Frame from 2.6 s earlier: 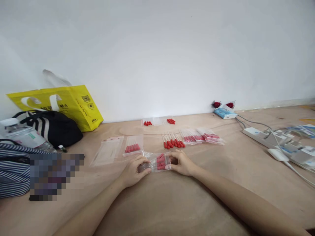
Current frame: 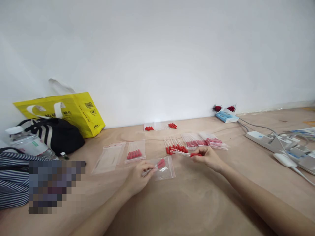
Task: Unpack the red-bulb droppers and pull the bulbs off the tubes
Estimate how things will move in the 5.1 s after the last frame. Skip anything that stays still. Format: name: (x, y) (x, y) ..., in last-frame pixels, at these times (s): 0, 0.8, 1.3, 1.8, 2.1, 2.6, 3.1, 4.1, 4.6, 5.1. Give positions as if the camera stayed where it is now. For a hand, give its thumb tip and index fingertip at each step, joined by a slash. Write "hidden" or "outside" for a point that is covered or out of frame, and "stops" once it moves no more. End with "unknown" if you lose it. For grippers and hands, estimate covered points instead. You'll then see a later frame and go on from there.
clear zip bag: (158, 169) (157, 170) (157, 170) (158, 170) (158, 171) (158, 173) (159, 173) (157, 177) stops
bunch of red-bulb droppers: (190, 154) (161, 148) stops
bunch of red-bulb droppers: (160, 165) (160, 165) (160, 165) (161, 164) (161, 166) (165, 170) (178, 166) (167, 147) stops
left hand: (157, 168)/(157, 171) (164, 140)/(163, 142) (163, 143)/(161, 144) (157, 157)/(159, 157) (155, 175)/(159, 166) (155, 175)/(159, 167) (155, 176)/(159, 167) (150, 181)/(157, 171) (151, 180)/(158, 173) (148, 175)/(148, 167)
right hand: (190, 158)/(192, 160) (175, 164)/(174, 166) (172, 168)/(171, 169) (172, 170)/(169, 169) (167, 169)/(166, 167) (166, 179)/(167, 170) (178, 171)/(179, 166) (166, 150)/(162, 148) (178, 161)/(174, 157) (178, 178)/(166, 178)

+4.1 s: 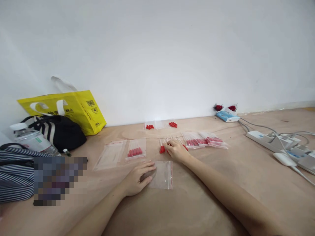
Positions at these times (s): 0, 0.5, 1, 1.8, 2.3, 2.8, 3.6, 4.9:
clear zip bag: (157, 174) (157, 175) (155, 174) (109, 156) stops
clear zip bag: (136, 149) (136, 149) (136, 149) (136, 149) (141, 149) (153, 164) (153, 162) (155, 164)
bunch of red-bulb droppers: (139, 151) (139, 151) (139, 151) (139, 151) (143, 153) (158, 165) stops
bunch of red-bulb droppers: (132, 153) (132, 153) (132, 153) (132, 153) (140, 161) (152, 172) (151, 172) (155, 172)
left hand: (151, 178)/(158, 169) (151, 177)/(158, 171) (149, 173)/(148, 164) (106, 152)/(111, 144) (143, 160)/(144, 151) (156, 177)/(159, 174) (159, 172)/(159, 175) (151, 169)/(155, 163)
right hand: (166, 148)/(162, 146) (178, 159)/(174, 155) (178, 176)/(166, 175) (174, 177)/(168, 173) (174, 177)/(168, 173) (172, 174)/(168, 166) (164, 169)/(164, 170) (163, 175)/(165, 173)

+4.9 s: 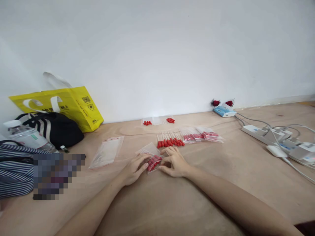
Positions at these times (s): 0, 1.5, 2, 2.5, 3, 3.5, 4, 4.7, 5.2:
clear zip bag: (150, 157) (150, 165) stops
bunch of red-bulb droppers: (156, 159) (157, 165) (159, 164) (163, 161) (164, 165) (182, 154) (163, 153) (153, 144) (154, 144)
bunch of red-bulb droppers: (151, 166) (154, 169) (156, 170) (157, 170) (157, 169) (160, 169) (158, 167) stops
left hand: (147, 163)/(152, 158) (151, 172)/(153, 163) (151, 172)/(153, 164) (151, 173)/(152, 164) (151, 172)/(152, 165) (151, 173)/(152, 164) (156, 151)/(159, 153) (156, 137)/(155, 138) (154, 140)/(151, 140)
right hand: (159, 169)/(162, 167) (158, 178)/(158, 165) (161, 170)/(161, 163) (162, 167)/(164, 165) (165, 174)/(157, 166) (180, 156)/(179, 155) (163, 156)/(161, 152) (169, 163)/(169, 164) (166, 168)/(166, 165)

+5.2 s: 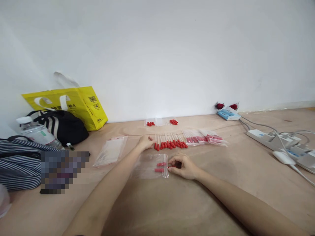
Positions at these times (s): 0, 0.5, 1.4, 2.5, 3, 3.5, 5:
bunch of red-bulb droppers: (160, 168) (161, 168) (173, 160) (155, 157) (151, 149) (148, 144) hidden
left hand: (156, 140)/(154, 140) (153, 173)/(157, 164) (152, 174)/(155, 166) (157, 148)/(158, 152) unknown
right hand: (169, 170)/(169, 167) (165, 168)/(165, 166) (173, 168)/(169, 161) (166, 165)/(155, 156) (175, 164)/(169, 157) (175, 165)/(169, 159) (175, 167)/(168, 163)

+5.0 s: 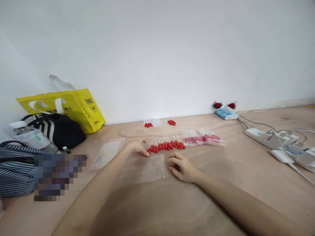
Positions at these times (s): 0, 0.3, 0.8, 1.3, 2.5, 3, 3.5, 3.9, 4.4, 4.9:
clear zip bag: (148, 169) (148, 169) (151, 192) (103, 166) (98, 169) stops
clear zip bag with red-bulb droppers: (211, 136) (211, 136) (211, 136) (211, 136) (209, 134) (162, 168) (158, 176) (157, 178) stops
bunch of red-bulb droppers: hidden hidden hidden hidden (215, 132) (170, 161) (160, 175) stops
right hand: (172, 169)/(165, 165) (173, 174)/(166, 173) (163, 176)/(167, 175) (182, 150)/(184, 152) (222, 131)/(220, 130) (172, 152)/(175, 158) (166, 168)/(167, 158) (164, 171)/(172, 158) (164, 172)/(171, 160) (165, 169)/(166, 165)

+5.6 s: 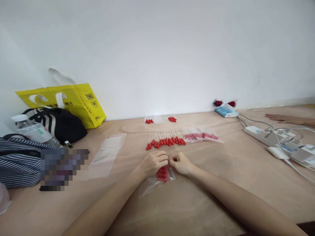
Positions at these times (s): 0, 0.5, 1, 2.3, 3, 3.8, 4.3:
clear zip bag with red-bulb droppers: (158, 178) (159, 173) (161, 169) (157, 169) stops
bunch of red-bulb droppers: (162, 171) (163, 167) (163, 165) (160, 164) (180, 141) (152, 142) (153, 140)
left hand: (167, 163)/(166, 166) (160, 165)/(165, 155) (158, 173)/(162, 159) (157, 171)/(161, 160) (161, 155)/(162, 152) (158, 138)/(156, 137) (159, 131)/(159, 132)
right hand: (168, 163)/(171, 167) (170, 161)/(168, 160) unknown

